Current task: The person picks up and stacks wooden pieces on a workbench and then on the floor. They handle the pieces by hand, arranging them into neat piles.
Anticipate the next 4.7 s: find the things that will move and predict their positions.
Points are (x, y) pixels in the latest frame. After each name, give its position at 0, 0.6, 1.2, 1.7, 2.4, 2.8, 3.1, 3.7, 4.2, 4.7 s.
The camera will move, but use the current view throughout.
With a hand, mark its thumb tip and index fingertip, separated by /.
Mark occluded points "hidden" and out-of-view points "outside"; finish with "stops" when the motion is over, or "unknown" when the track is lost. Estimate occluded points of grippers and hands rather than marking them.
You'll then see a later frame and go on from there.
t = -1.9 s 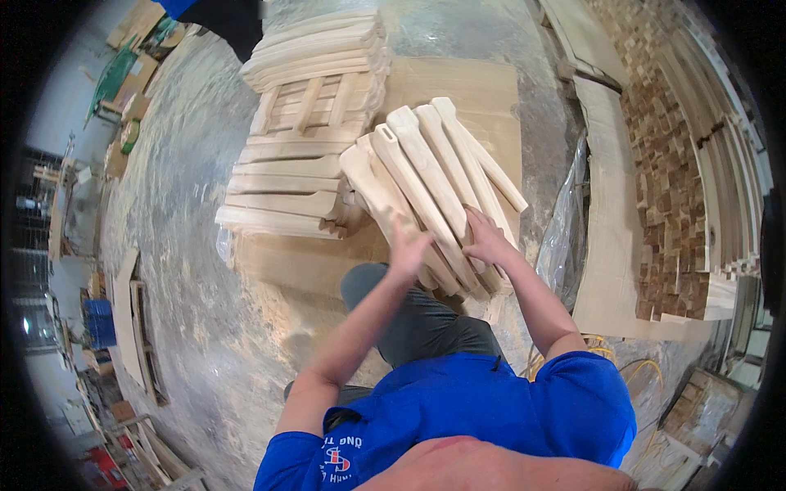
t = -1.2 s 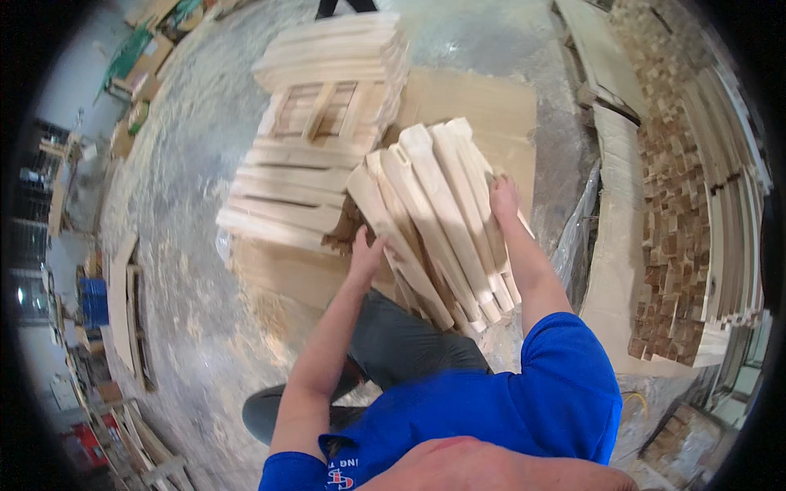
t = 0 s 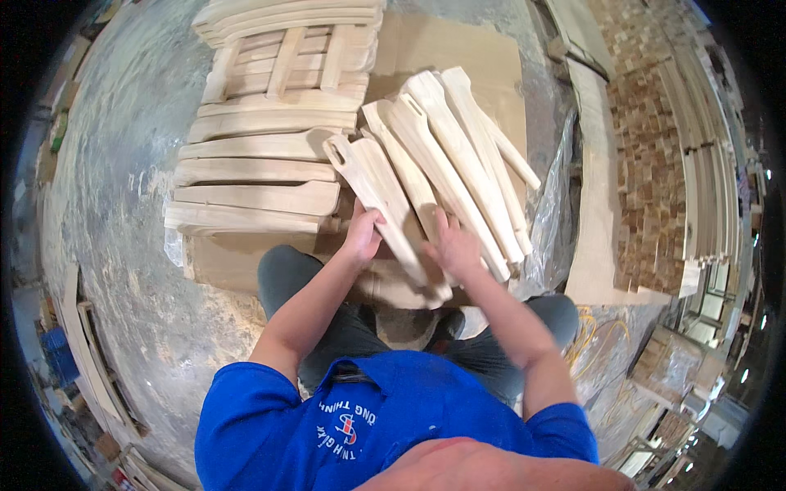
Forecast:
slotted wooden leg: (378, 209) (374, 215) (389, 214) (398, 216) (437, 210) (508, 215) (574, 150) (553, 215) (558, 214) (603, 212)
pale tapered wooden leg: (413, 187) (413, 190) (490, 146) (570, 196) (461, 147) (414, 220) (414, 207) stops
left hand: (385, 218)/(378, 190) (378, 212)/(364, 183) (382, 201)/(367, 187) (386, 195)/(364, 181) (397, 158)/(410, 145) (440, 144)/(458, 134) (469, 199)/(465, 168) (450, 219)/(454, 203) stops
right hand: (430, 244)/(443, 213) (426, 247)/(443, 220) (490, 226)/(505, 200) (569, 233)/(576, 207) (471, 226)/(479, 188) (484, 263)/(469, 239) (545, 220)/(556, 208) (537, 262)/(543, 258) (549, 253)/(555, 249) (587, 269)/(570, 266)

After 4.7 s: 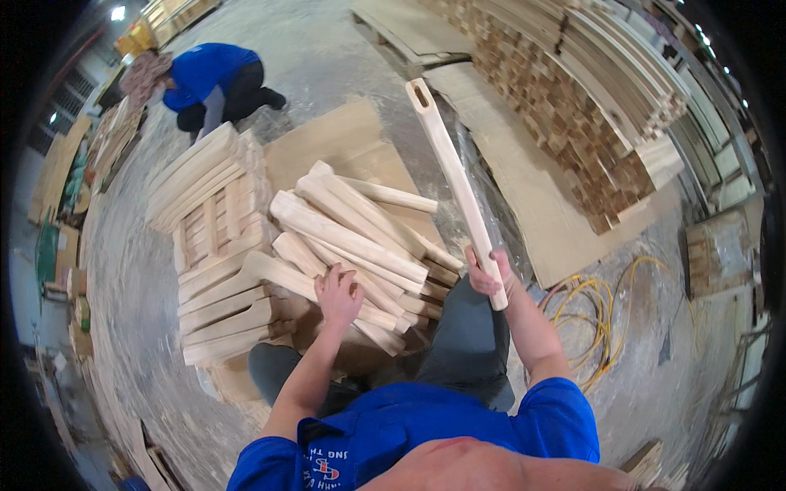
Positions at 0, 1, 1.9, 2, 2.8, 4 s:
bundle of wooden legs: (350, 252) (347, 262) (343, 271) (338, 270) (338, 285) (330, 294)
slotted wooden leg: (459, 191) (366, 212) (367, 228) (363, 227) hidden hidden
left hand: (358, 285)/(354, 271) (311, 296)/(338, 289) (324, 288)/(321, 283) (320, 290)/(318, 284) (290, 304)/(319, 288) (272, 311)/(292, 286)
right hand: (494, 250)/(474, 260) (365, 200)/(382, 193) (372, 240)/(382, 227) (371, 241)/(381, 227) (366, 260)/(366, 258) (343, 278)/(338, 288)

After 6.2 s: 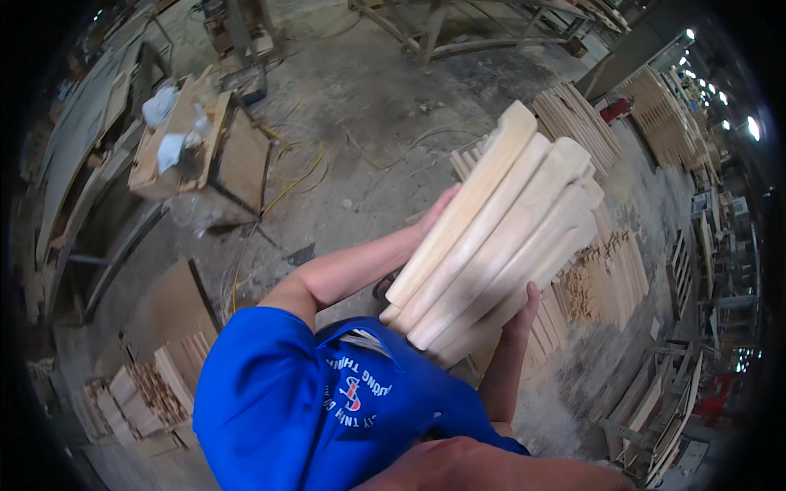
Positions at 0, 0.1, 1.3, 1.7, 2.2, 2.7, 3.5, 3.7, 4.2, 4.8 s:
bundle of wooden legs: (497, 239) (519, 211) outside outside outside outside hidden hidden hidden hidden
left hand: (468, 185)/(498, 199) (486, 163)/(513, 180) outside outside outside outside (489, 16)/(488, 17) (495, 34)/(492, 34) (477, 80)/(476, 86) (470, 133)/(472, 133)
right hand: (533, 286)/(523, 267) (544, 266)/(534, 250) (524, 7)/(516, 10) outside outside outside outside (412, 23)/(401, 29) (374, 51)/(376, 53) (340, 137)/(339, 141)

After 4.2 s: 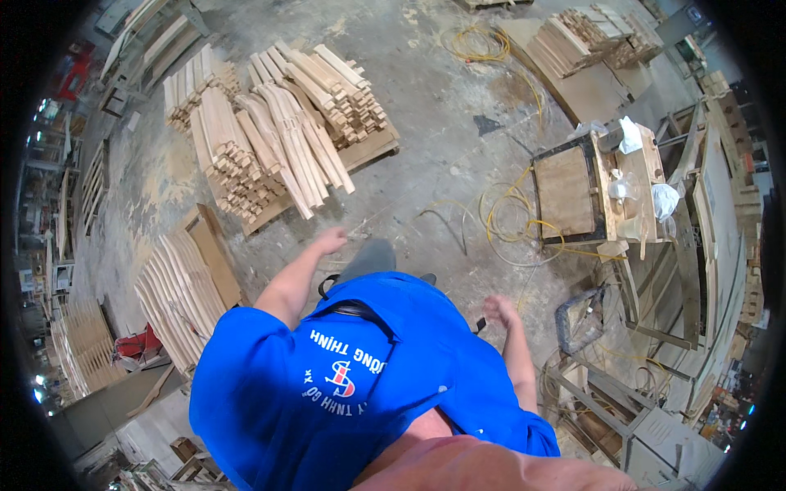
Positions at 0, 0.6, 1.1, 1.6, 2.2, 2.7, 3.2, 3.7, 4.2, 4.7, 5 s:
stack of curved wooden slats: (334, 86) (334, 86) (334, 86) (334, 86) (334, 86) (334, 86) (334, 86) (334, 86) (298, 77) stops
left hand: (349, 241)/(349, 241) (368, 155)/(363, 164) (396, 51)/(396, 53) (397, 41)/(396, 47) (326, 5)/(325, 9) (353, 8)/(355, 13) (337, 20)/(339, 26) (312, 59)/(318, 63) (308, 74)/(311, 77) stops
right hand: (488, 293)/(483, 298) (501, 155)/(501, 159) (505, 123)/(507, 128) (496, 4)/(496, 8) outside outside (279, 23)/(282, 27) (276, 63)/(279, 65) (276, 75)/(281, 80) stops

